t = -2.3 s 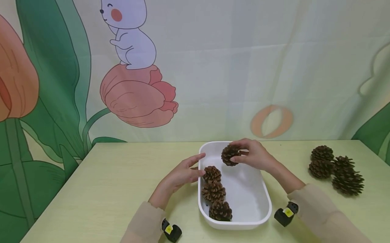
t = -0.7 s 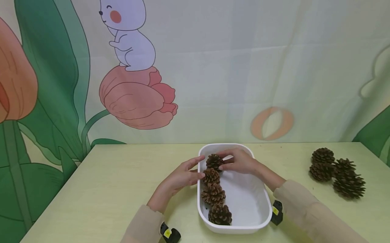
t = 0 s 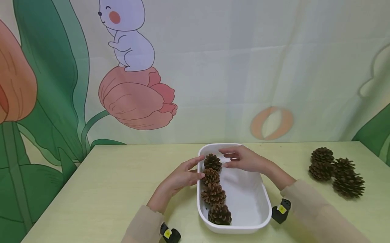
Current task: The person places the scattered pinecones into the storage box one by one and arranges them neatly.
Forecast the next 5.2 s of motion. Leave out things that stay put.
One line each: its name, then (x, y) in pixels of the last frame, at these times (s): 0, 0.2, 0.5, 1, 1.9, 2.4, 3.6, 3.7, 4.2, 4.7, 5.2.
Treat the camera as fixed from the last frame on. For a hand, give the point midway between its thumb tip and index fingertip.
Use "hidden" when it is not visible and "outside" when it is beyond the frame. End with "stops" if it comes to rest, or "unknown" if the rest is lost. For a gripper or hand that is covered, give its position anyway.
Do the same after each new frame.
large pinecone: (348, 184) (348, 184) (348, 184) (348, 184) (348, 184) (348, 184) (348, 188) (347, 187) (344, 186) (324, 186) (298, 184)
right hand: (219, 155) (226, 154) (241, 153) (269, 154) (327, 160) (340, 166) (343, 174) (343, 175) (339, 177) (318, 177) (296, 175)

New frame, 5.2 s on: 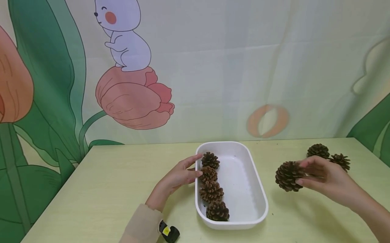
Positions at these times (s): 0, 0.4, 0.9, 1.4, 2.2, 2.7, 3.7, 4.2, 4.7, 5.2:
large pinecone: (290, 176) (274, 174) (255, 178) (246, 189) (245, 204) (245, 209) (244, 208) stops
right hand: (292, 171) (275, 167) (256, 168) (243, 180) (240, 195) (240, 200) (237, 197) (238, 193) (253, 176) (273, 162)

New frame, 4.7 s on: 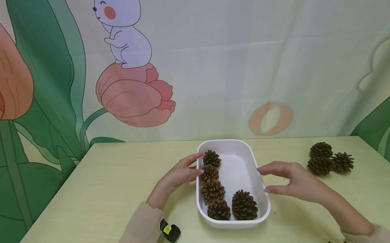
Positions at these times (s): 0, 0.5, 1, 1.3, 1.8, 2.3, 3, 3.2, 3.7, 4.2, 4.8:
round brown pinecone: (319, 165) (319, 165) (319, 165) (319, 165) (319, 165) (319, 165) (314, 164) (308, 162) (289, 159) (270, 159) (251, 162)
right hand: (255, 176) (276, 161) (294, 150) (306, 147) (313, 150) (310, 156) (307, 154) (302, 153) (284, 151) (264, 151) (247, 156)

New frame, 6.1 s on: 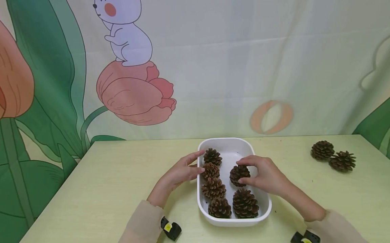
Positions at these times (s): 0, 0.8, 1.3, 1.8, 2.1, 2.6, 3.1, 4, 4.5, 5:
round brown pinecone: (240, 175) (241, 181) (242, 182) (247, 185) stops
right hand: (235, 168) (235, 172) (238, 172) (239, 171) (246, 164) (271, 154) (297, 150) (337, 144) (333, 147) (328, 149)

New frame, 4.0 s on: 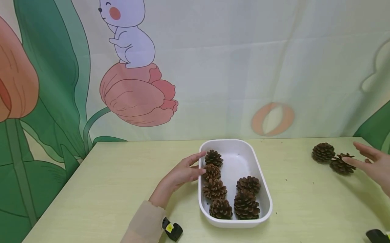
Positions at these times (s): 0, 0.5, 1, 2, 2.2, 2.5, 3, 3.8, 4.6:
spiky pinecone: (342, 164) (342, 164) (343, 163) (341, 158) (333, 157) (316, 157) (296, 157) (262, 157) (244, 160)
right hand: (338, 146) (334, 149) (329, 151) (329, 146) (319, 145) (304, 148) (285, 149) (253, 149) (238, 153)

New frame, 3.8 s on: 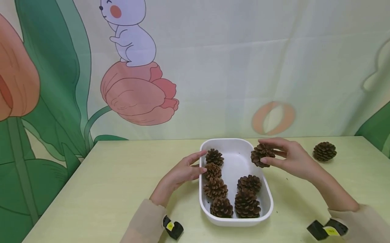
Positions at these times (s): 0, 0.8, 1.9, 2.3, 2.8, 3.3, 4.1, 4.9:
spiky pinecone: (263, 156) (245, 159) (244, 166) (243, 168) stops
right hand: (254, 148) (239, 152) (239, 159) (237, 161) (238, 162) (241, 155) (275, 138) (311, 133)

